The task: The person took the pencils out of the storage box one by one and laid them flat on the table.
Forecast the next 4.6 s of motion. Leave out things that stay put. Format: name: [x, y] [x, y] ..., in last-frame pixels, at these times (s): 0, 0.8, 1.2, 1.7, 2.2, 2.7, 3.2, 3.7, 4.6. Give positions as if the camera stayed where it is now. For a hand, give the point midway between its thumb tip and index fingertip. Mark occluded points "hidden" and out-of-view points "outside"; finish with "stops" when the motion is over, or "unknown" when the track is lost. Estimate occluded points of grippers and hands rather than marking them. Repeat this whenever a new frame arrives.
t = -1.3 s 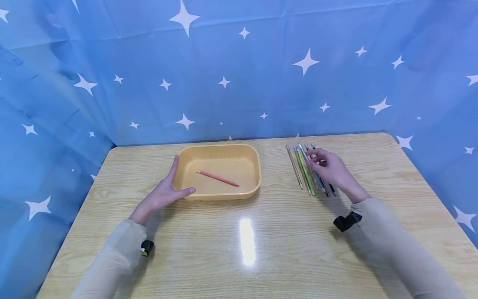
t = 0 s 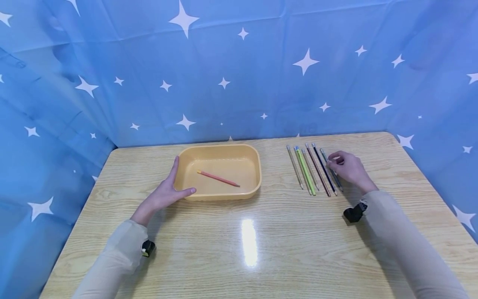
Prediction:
red-orange pencil: [219, 179] [219, 179] [219, 179] [219, 179] [219, 179] [217, 178] [219, 176] [216, 175] [243, 165]
right hand: [335, 160] [288, 150] [261, 155] [236, 167] [220, 177] [220, 177] [224, 176] [222, 173] [248, 165]

